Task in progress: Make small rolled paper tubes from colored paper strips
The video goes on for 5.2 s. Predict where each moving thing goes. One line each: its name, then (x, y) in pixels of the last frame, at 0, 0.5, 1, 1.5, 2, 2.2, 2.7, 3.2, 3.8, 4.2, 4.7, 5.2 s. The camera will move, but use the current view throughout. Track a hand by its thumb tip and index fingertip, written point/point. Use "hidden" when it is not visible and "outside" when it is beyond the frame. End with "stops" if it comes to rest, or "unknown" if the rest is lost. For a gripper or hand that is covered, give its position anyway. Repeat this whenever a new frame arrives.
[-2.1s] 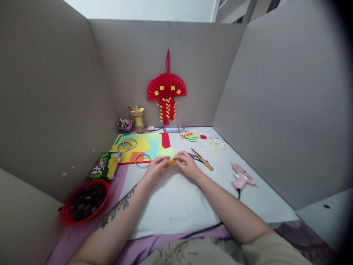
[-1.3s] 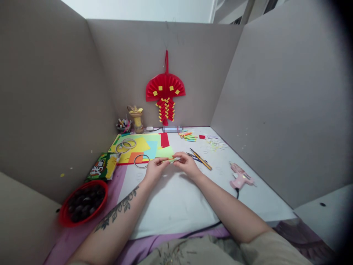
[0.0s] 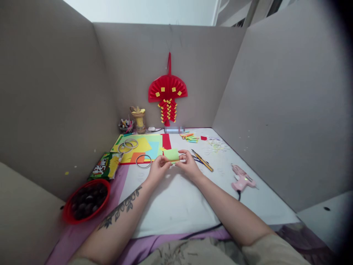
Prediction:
light green paper strip: (172, 155) (171, 157) (171, 160) (172, 162) (172, 162) (170, 163) (170, 160) (170, 157) (170, 158) (169, 159) (169, 158) (170, 165)
right hand: (176, 163)/(179, 153) (176, 163)/(176, 158) (175, 164)/(175, 161) (176, 164)/(177, 162) (176, 163)/(177, 162) (175, 163)/(176, 162) (174, 162)/(176, 159) (174, 162)/(174, 158) (174, 163)/(176, 162) (174, 164)/(174, 161) stops

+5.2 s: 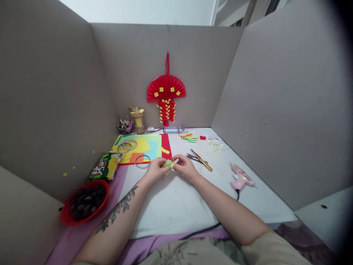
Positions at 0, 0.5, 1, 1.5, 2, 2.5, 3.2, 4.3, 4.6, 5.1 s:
light green paper strip: (169, 165) (171, 169) (171, 167) (171, 166) (171, 155) (171, 157) (169, 159) (170, 158) (169, 158) (171, 160)
left hand: (171, 167)/(170, 165) (171, 165)/(171, 165) (169, 164)/(169, 165) (170, 165)/(169, 162) (171, 163)/(169, 157) (171, 163)/(169, 159) (168, 161)/(166, 159) (169, 162)/(169, 160) stops
right hand: (173, 165)/(172, 161) (173, 163)/(172, 160) (174, 163)/(171, 159) (175, 162)/(174, 158) (176, 159)/(179, 156) (172, 162)/(171, 158) (176, 159)/(176, 158) (174, 159)/(174, 158) stops

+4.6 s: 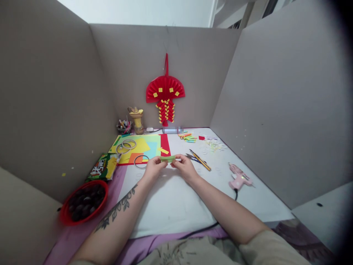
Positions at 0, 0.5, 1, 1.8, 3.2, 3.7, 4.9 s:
right hand: (172, 160)/(172, 158) (172, 161)/(173, 160) (172, 163)/(172, 160) (172, 164)/(172, 160) (173, 162)/(171, 164) (172, 163)/(171, 165) (172, 166)/(171, 170)

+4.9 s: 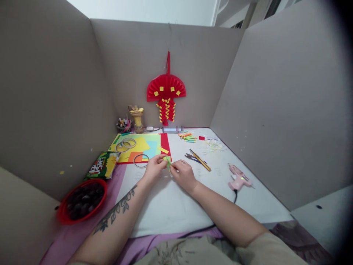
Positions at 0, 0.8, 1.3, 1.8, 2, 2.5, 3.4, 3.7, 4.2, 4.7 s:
left hand: (169, 161)/(167, 157) (170, 162)/(167, 158) (169, 161)/(167, 159) (170, 163)/(169, 160) (170, 163)/(169, 160) (169, 159)/(167, 157) (168, 162)/(166, 159) (173, 167)/(172, 165) (170, 165)/(172, 165) (168, 163)/(170, 165)
right hand: (172, 166)/(171, 170) (172, 162)/(173, 162) (172, 162)/(172, 161) (173, 162)/(173, 162) (175, 159)/(174, 158) (176, 162)/(173, 163) (173, 163)/(175, 157) (173, 162)/(176, 155) (173, 164)/(172, 158) (172, 164)/(171, 160)

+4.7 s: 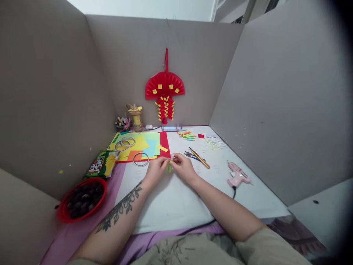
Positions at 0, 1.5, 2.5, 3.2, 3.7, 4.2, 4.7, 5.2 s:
light green paper strip: (170, 166) (170, 167) (167, 158) (164, 156) (169, 173) (165, 162) (171, 168) (170, 168)
small orange tube: hidden hidden hidden hidden (173, 166) (172, 162) (172, 159) (187, 152)
left hand: (167, 161)/(170, 163) (165, 157)/(173, 164) (166, 155)/(165, 158) (164, 155)/(162, 155) (173, 169)/(173, 170) (167, 157)/(166, 159) (175, 169)/(174, 171) (174, 168)/(174, 170)
right hand: (172, 162)/(170, 158) (170, 164)/(173, 163) (168, 161)/(167, 157) (172, 155)/(172, 160) (170, 162)/(174, 166) (165, 174)/(167, 154) (173, 157)/(171, 155) (194, 145)/(196, 142)

